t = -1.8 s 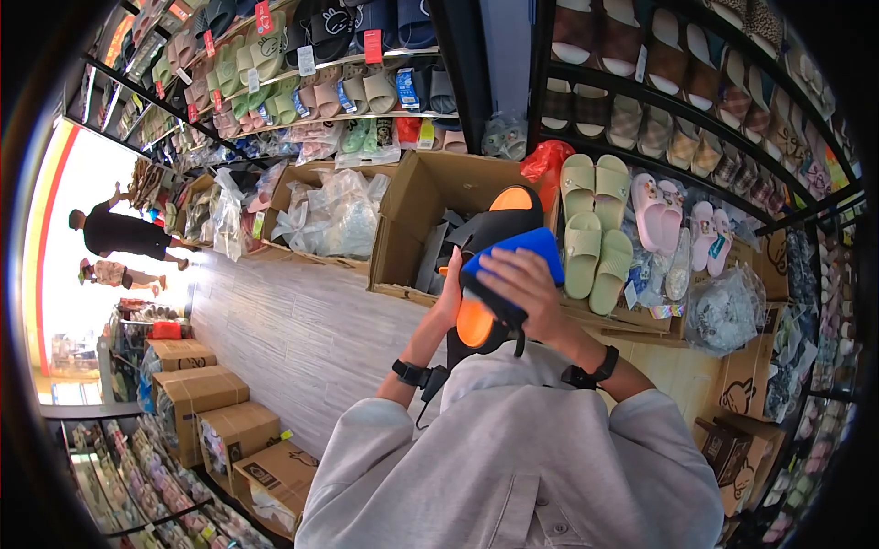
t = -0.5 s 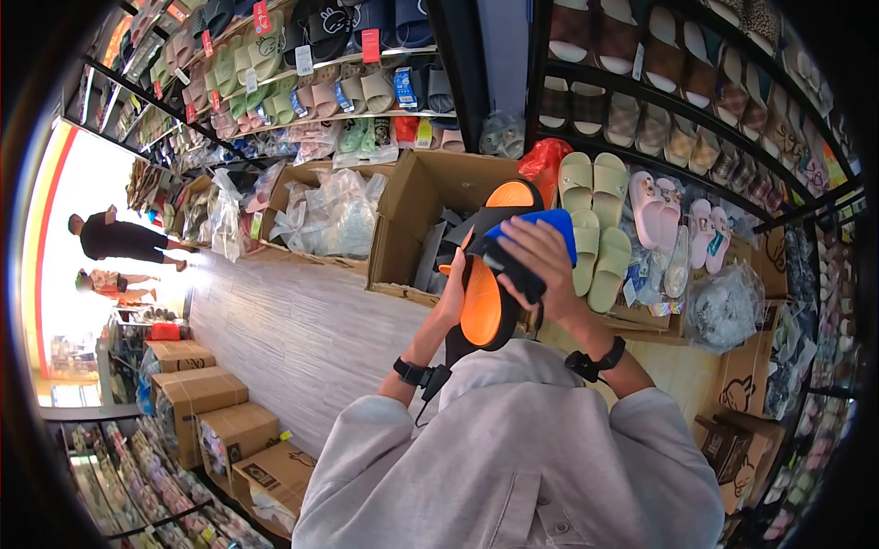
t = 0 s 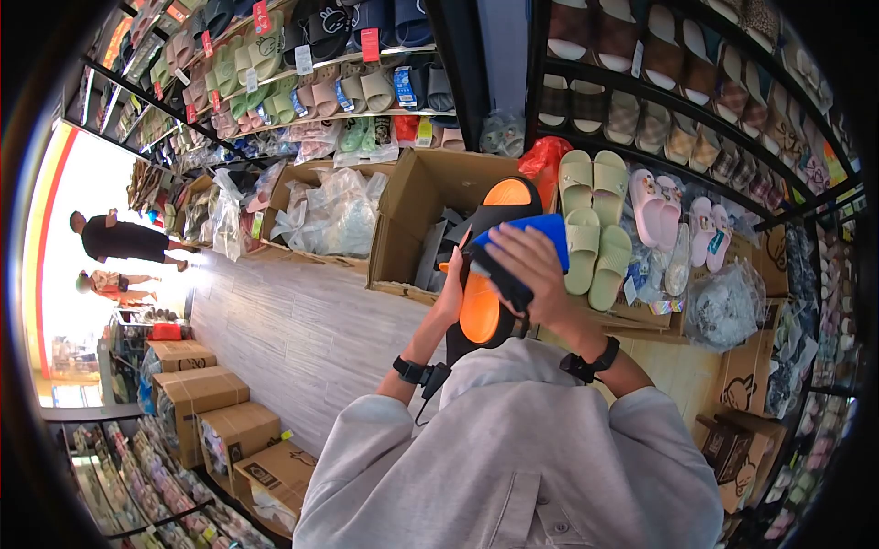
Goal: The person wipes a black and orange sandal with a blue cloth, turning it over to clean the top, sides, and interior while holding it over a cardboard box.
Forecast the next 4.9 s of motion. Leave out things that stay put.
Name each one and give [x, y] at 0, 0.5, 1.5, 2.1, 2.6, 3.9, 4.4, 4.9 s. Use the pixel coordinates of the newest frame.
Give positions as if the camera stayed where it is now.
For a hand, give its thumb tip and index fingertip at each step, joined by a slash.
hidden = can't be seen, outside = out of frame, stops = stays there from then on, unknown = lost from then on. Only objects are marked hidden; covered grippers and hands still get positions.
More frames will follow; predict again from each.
black and orange sandals: [492, 262] [492, 261] [494, 264] [489, 269] [494, 257] [508, 239] stops
blue cloth pad with black strap: [519, 254] [513, 258] [515, 266] [519, 253] [521, 244] [546, 219] [539, 231] [531, 234]
left hand: [448, 246]/[491, 247] [442, 249]/[480, 241] [451, 243]/[494, 243] [449, 251]/[491, 249] [450, 242]/[494, 241] [463, 218]/[504, 220] stops
right hand: [492, 279]/[490, 244] [485, 291]/[483, 255] [490, 303]/[486, 269] [502, 279]/[499, 242] [502, 271]/[498, 234] [520, 242]/[522, 202] [515, 268]/[508, 227] [504, 273]/[498, 233]

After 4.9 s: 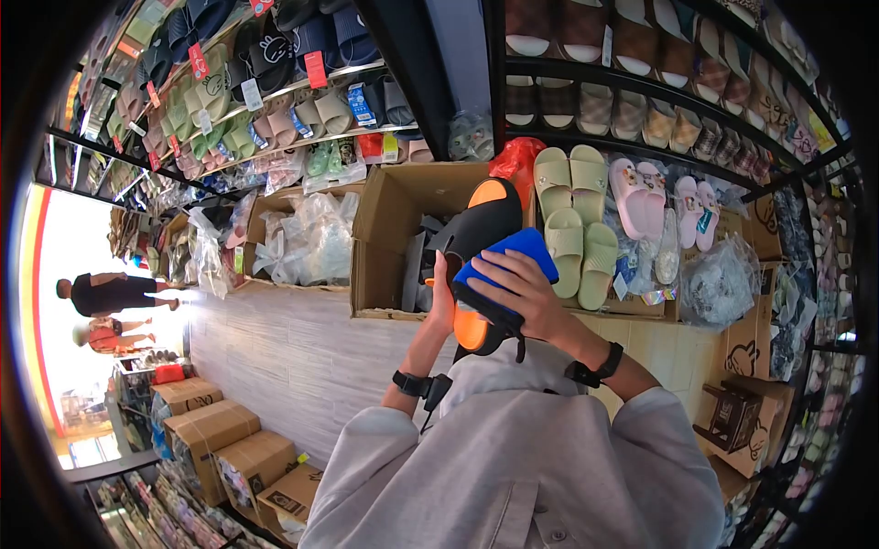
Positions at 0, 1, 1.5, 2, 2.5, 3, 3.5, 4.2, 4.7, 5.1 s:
black and orange sandals: [483, 268] [493, 271] [496, 273] [499, 273] [496, 270] [495, 271] [499, 274] [507, 270] [513, 261] [508, 258]
blue cloth pad with black strap: [507, 270] [517, 278] [520, 275] [532, 267] [526, 272] [521, 276] [530, 275] [562, 254] [569, 251] [565, 247]
left hand: [432, 252]/[482, 251] [442, 252]/[485, 249] [440, 257]/[492, 253] [452, 256]/[495, 253] [444, 250]/[491, 246] [442, 254]/[493, 250] [446, 258]/[496, 256] [464, 254]/[504, 253] [471, 241]/[516, 243] [465, 237]/[514, 239]
right hand: [483, 313]/[471, 275] [490, 319]/[485, 282] [501, 312]/[487, 280] [507, 304]/[503, 267] [502, 314]/[494, 280] [497, 324]/[483, 292] [506, 318]/[496, 283] [533, 271]/[541, 235] stops

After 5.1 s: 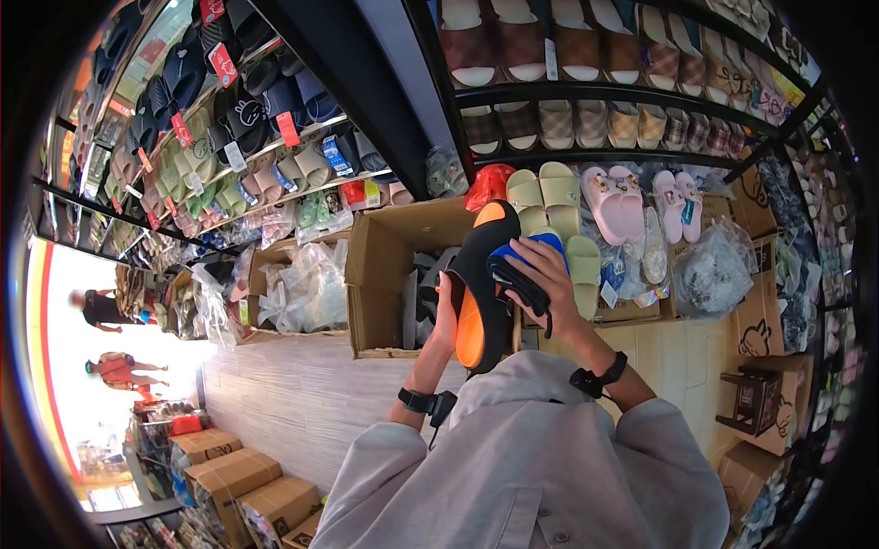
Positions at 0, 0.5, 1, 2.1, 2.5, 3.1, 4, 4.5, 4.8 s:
black and orange sandals: [482, 285] [481, 280] [484, 283] [497, 287] [496, 284] [491, 281] [487, 295] [489, 300] [494, 303]
left hand: [438, 271]/[486, 267] [434, 265]/[484, 261] [440, 271]/[491, 267] [454, 279]/[485, 267] [461, 275]/[474, 247] [461, 282]/[465, 247] [462, 302]/[456, 260] [468, 305]/[459, 264] [460, 300]/[466, 267]
right hand: [504, 293]/[504, 259] [499, 295]/[497, 259] [493, 308]/[490, 271] [494, 316]/[490, 281] [513, 271]/[522, 236] [491, 304]/[486, 269] [498, 305]/[493, 265] [512, 288]/[515, 252] [508, 320]/[501, 284]

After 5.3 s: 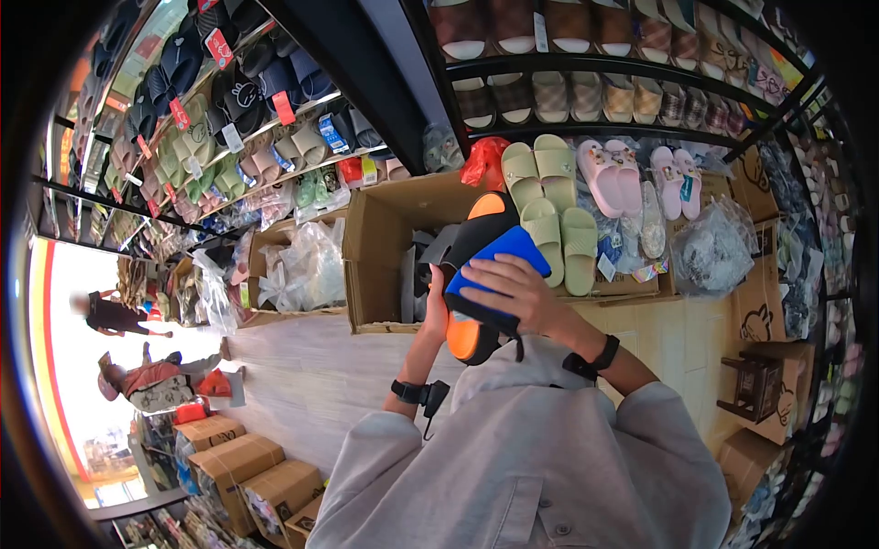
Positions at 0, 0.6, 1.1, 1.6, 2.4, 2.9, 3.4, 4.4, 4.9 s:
black and orange sandals: [479, 280] [464, 294] [462, 290] [444, 290] [391, 253] [366, 258] [394, 260] [402, 290] [398, 294]
blue cloth pad with black strap: [497, 272] [489, 289] [493, 264] [470, 205] [428, 218] [405, 246] [379, 247] [394, 276] [407, 278]
left hand: [423, 264]/[471, 261] [410, 281]/[450, 271] [410, 277]/[445, 267] [395, 279]/[427, 270] [357, 278]/[382, 222] [339, 286]/[346, 228] [349, 269]/[374, 241] [354, 285]/[400, 274] [356, 299]/[384, 262]
right hand: [478, 315]/[464, 285] [481, 325]/[455, 308] [472, 308]/[461, 276] [459, 206]/[461, 180] [410, 248]/[424, 209] [390, 266]/[407, 225] [369, 267]/[360, 230] [387, 296]/[370, 265] [395, 291]/[392, 260]

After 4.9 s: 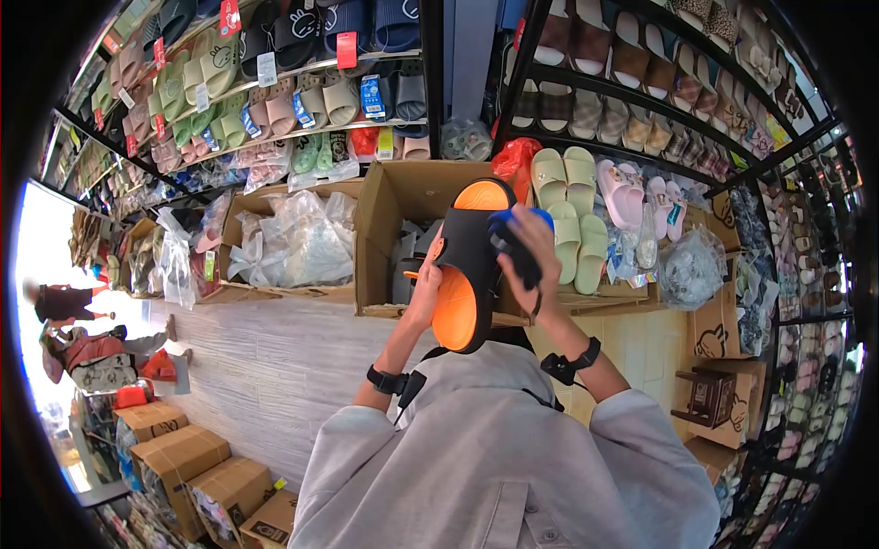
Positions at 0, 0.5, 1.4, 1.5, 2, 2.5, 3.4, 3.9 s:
blue cloth pad with black strap: [519, 240] [530, 224] [516, 210] [523, 215] [526, 202] [528, 203] [513, 215] [514, 223]
left hand: [431, 262]/[447, 230] [455, 278]/[440, 218] [472, 298]/[452, 230] [472, 299]/[455, 230] [467, 306]/[455, 234] [453, 293]/[449, 230] [453, 279]/[444, 224] [444, 280]/[442, 229]
right hand: [498, 253]/[509, 219] [513, 232]/[521, 199] [499, 216]/[502, 193] [506, 205]/[510, 190] [520, 196]/[522, 188] [535, 204]/[523, 191] [488, 250]/[488, 216] [500, 244]/[508, 209]

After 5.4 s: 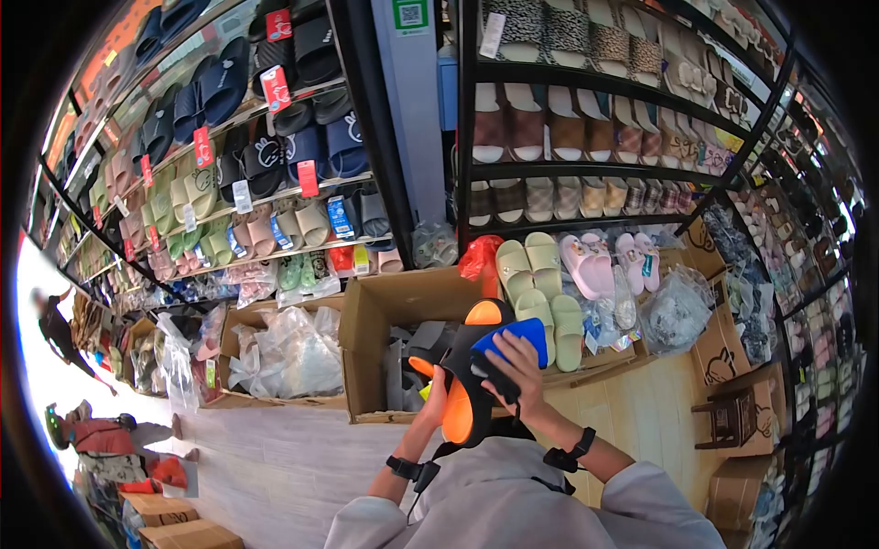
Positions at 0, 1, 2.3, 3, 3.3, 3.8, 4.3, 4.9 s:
black and orange sandals: [472, 371] [509, 362] [463, 384] [453, 391] [450, 395] [451, 395] [445, 393] [444, 393]
blue cloth pad with black strap: [510, 354] [552, 345] [484, 365] [472, 376] [491, 351] [489, 344] [481, 341] [475, 351]
left hand: [434, 362]/[465, 360] [477, 347]/[509, 355] [421, 365]/[466, 368] [411, 371]/[450, 371] [412, 373]/[451, 375] [412, 376]/[447, 377] [404, 376]/[439, 375] [404, 375]/[440, 375]
right hand: [482, 381]/[486, 351] [532, 368]/[535, 337] [460, 399]/[454, 370] [450, 414]/[440, 386] [472, 367]/[472, 337] [475, 351]/[477, 324] [467, 344]/[472, 324] [462, 360]/[467, 330]

